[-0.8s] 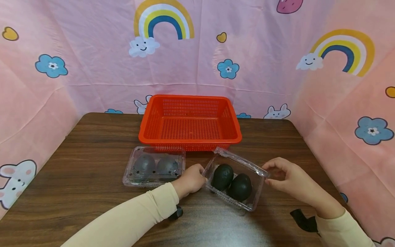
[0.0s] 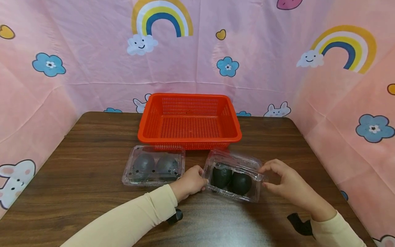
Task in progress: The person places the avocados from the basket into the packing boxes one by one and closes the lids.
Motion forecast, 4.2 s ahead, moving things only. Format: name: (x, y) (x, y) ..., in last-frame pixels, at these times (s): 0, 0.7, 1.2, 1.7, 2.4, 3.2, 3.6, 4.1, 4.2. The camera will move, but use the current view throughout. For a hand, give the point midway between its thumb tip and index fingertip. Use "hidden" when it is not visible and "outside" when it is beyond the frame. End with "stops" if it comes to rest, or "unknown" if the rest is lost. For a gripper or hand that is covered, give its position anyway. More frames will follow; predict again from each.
clear plastic box with two avocados: (233, 176) (232, 172) (231, 170) stops

